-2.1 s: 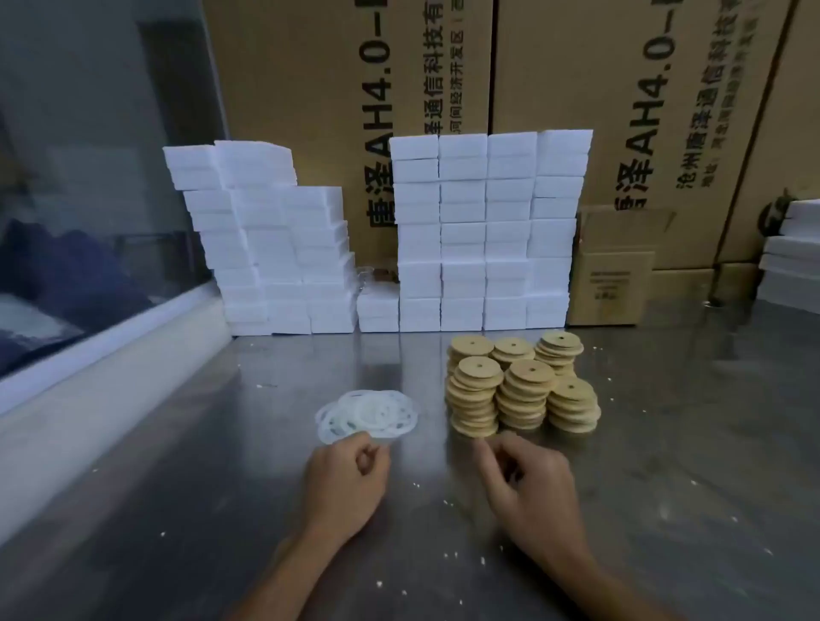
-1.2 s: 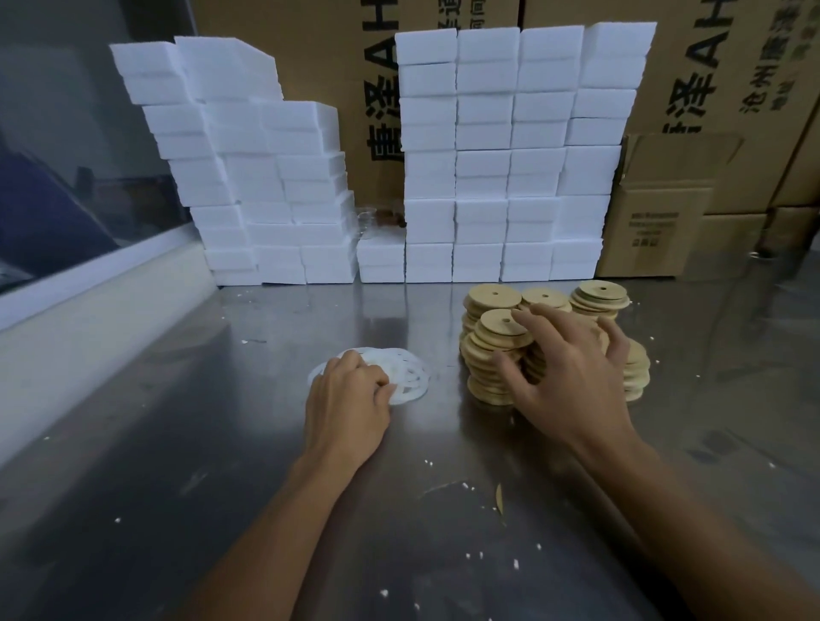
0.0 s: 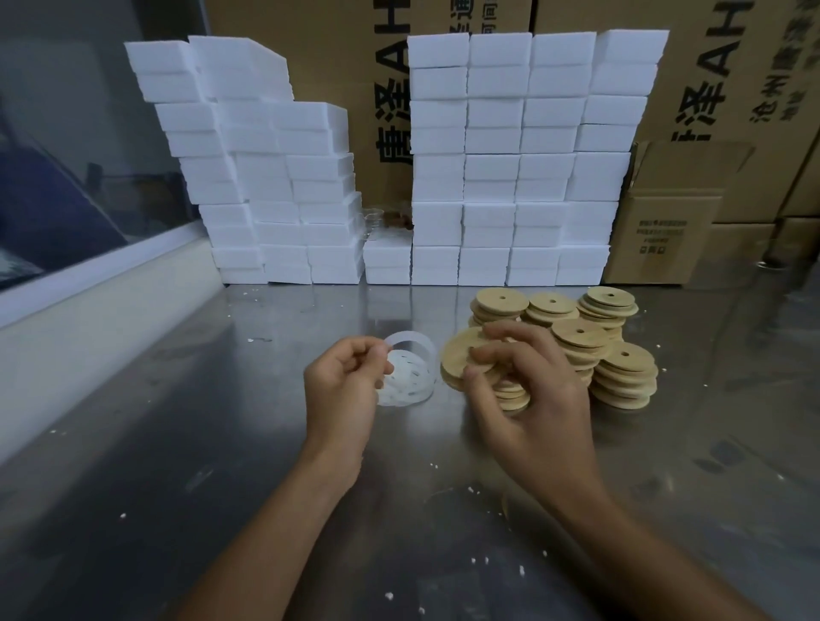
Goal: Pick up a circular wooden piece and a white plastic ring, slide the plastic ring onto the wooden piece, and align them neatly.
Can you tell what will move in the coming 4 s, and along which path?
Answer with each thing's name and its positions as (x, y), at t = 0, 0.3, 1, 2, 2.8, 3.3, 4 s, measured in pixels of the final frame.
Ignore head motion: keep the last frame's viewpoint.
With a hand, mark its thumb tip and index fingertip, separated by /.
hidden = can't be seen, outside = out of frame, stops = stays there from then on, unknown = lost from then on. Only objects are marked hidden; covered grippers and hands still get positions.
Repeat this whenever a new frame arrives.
round wooden lid with hole: (473, 357) (467, 354) (438, 374) (438, 366) (436, 362) (440, 367) (439, 370)
white plastic ring: (409, 352) (430, 371) (435, 374) (438, 369) stops
left hand: (375, 348)/(391, 356) (405, 350)/(415, 354) (413, 356)/(416, 357) (414, 358)/(414, 356) (404, 356)/(407, 360) (415, 358)/(418, 358) (413, 360)/(415, 363)
right hand: (474, 368)/(477, 361) (474, 371)/(464, 360) (464, 356)/(462, 363) (464, 366)/(459, 363) (469, 366)/(468, 363) stops

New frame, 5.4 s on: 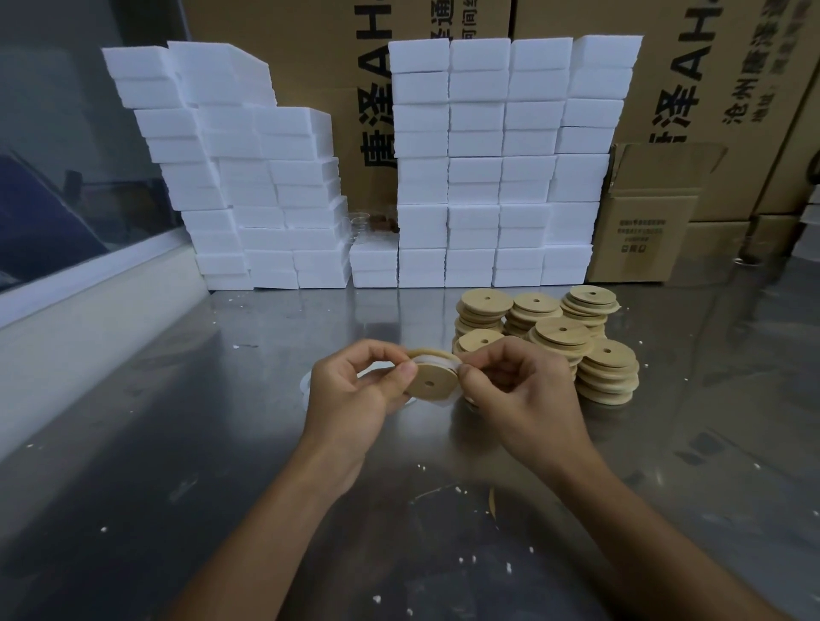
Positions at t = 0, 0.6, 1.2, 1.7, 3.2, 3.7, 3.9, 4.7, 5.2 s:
round wooden lid with hole: (432, 378) (429, 367) (428, 372) (432, 379) (434, 370) (433, 373) (434, 369) (443, 360) (444, 358)
white plastic ring: (432, 376) (430, 364) (428, 369) (432, 378) (434, 370) (433, 373) (434, 369) (443, 359) (442, 357)
left hand: (410, 367)/(414, 368) (401, 360)/(402, 360) (415, 358)/(428, 336) (420, 366)/(415, 360) (407, 372)/(400, 377) (403, 372)/(400, 378) (403, 372)/(402, 379) (401, 360)/(406, 366) (398, 357)/(409, 367)
right hand: (461, 371)/(459, 370) (456, 365)/(458, 368) (451, 369)/(450, 369) (456, 370)/(452, 366) (468, 358)/(463, 364) (462, 365)/(459, 363) (463, 361)/(459, 356) (454, 364)/(463, 345) (457, 362)/(464, 343)

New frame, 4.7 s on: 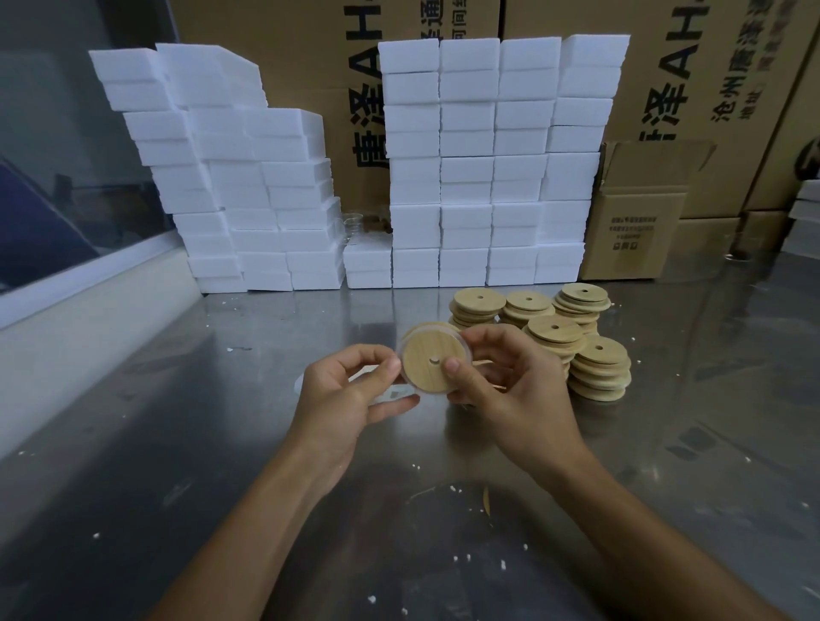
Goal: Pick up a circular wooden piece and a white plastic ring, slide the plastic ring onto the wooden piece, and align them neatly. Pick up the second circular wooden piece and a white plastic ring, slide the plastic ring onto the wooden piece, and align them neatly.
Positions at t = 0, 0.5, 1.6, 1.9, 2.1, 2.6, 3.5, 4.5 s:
round wooden lid with hole: (434, 360) (435, 357) (427, 371) (398, 360) (318, 356) (284, 365) stops
white plastic ring: (434, 359) (434, 356) (427, 372) (399, 360) (318, 356) (284, 365) stops
round wooden lid with hole: (472, 338) (472, 338) (472, 338) (472, 338) (472, 338) (472, 338) (477, 340) (434, 384)
left hand: (394, 361)/(399, 366) (391, 357)/(402, 367) (394, 361)/(396, 366) (364, 360)/(370, 365) (290, 365)/(295, 361) (274, 385)/(271, 380) (354, 374)/(359, 383) (403, 363)/(415, 363)
right hand: (446, 363)/(455, 344) (449, 361)/(456, 342) (446, 371)/(445, 354) (447, 363)/(448, 345) (460, 360)/(454, 359) (459, 364)/(454, 363) (494, 369)/(483, 340) (443, 369)/(439, 372)

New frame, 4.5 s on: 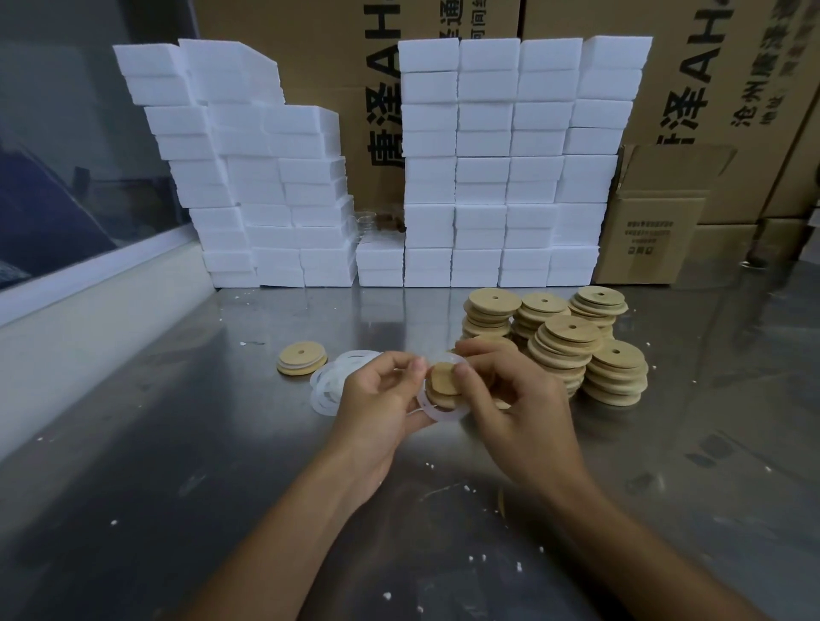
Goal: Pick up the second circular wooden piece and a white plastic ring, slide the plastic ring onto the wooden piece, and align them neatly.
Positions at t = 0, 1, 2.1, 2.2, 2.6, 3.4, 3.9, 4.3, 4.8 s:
round wooden lid with hole: (451, 383) (452, 377) (452, 371) (451, 370) (444, 364) (442, 355) (440, 374) (437, 375) (446, 372)
white plastic ring: (445, 387) (452, 381) (452, 377) (451, 373) (444, 367) (443, 360) (440, 373) (438, 375) (446, 372)
left hand: (419, 361)/(430, 361) (431, 366)/(435, 364) (427, 371)/(423, 369) (428, 370)/(425, 365) (419, 360)/(423, 358) (412, 357)/(412, 358) (430, 362)/(430, 356) (420, 365)/(419, 366) (422, 367)/(424, 364)
right hand: (460, 368)/(456, 371) (475, 361)/(471, 364) (478, 363)/(476, 362) (477, 366)/(471, 363) (465, 365)/(467, 358) (472, 364)/(472, 364) (462, 373)/(459, 366) (467, 374)/(464, 372) (468, 368)/(464, 363)

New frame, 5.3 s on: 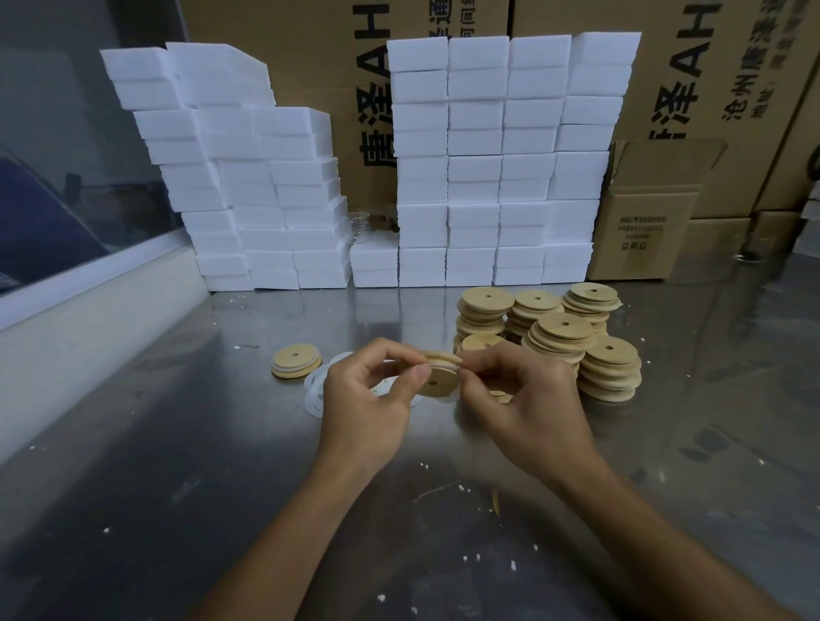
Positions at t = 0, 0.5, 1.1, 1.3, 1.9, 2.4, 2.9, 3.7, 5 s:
round wooden lid with hole: (436, 376) (442, 372) (442, 381) (439, 381) (438, 379) (439, 387) (439, 387) (437, 386) (382, 356)
white plastic ring: (436, 376) (442, 371) (442, 380) (439, 379) (438, 378) (439, 384) (439, 386) (437, 385) (382, 355)
left hand: (422, 367)/(428, 364) (422, 365)/(421, 366) (429, 371)/(436, 363) (422, 370)/(426, 370) (417, 367)/(413, 370) (424, 371)/(426, 371) (422, 373)/(421, 380) (425, 368)/(419, 377) (353, 347)/(356, 348)

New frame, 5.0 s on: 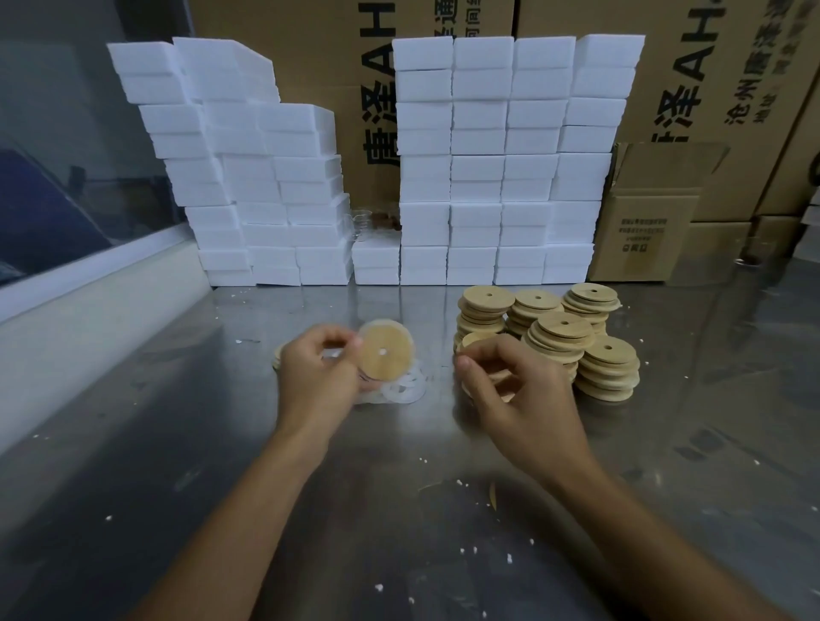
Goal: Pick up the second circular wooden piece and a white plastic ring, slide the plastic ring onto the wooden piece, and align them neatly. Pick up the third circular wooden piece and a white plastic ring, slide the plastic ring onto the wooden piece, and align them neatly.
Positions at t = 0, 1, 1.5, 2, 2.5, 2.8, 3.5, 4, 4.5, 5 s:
round wooden lid with hole: (383, 351) (254, 364) stops
white plastic ring: (383, 350) (254, 362) stops
round wooden lid with hole: (565, 327) (565, 327) (561, 327) (465, 336) (475, 353) (455, 360) (446, 364) (439, 361) (438, 368) (436, 373)
white plastic ring: hidden hidden (383, 384) (390, 364) (397, 355) (432, 367) (446, 372) (442, 370) (440, 372) (437, 376)
left hand: (354, 342)/(358, 343) (403, 385)/(399, 373) (402, 384)/(405, 388) (364, 353)/(381, 348) (380, 337)/(387, 342) (411, 351)/(416, 351) (429, 350)/(428, 354) (425, 342)/(428, 351) (419, 346)/(422, 355) (419, 345)/(420, 354)
right hand: (459, 362)/(458, 364) (503, 349)/(521, 323) (532, 337)/(542, 327) (467, 348)/(464, 323) (478, 353)/(470, 334) (469, 359)/(448, 363) (468, 351)/(469, 354) (467, 349)/(472, 355) (455, 356)/(457, 348) (451, 363)/(448, 357)

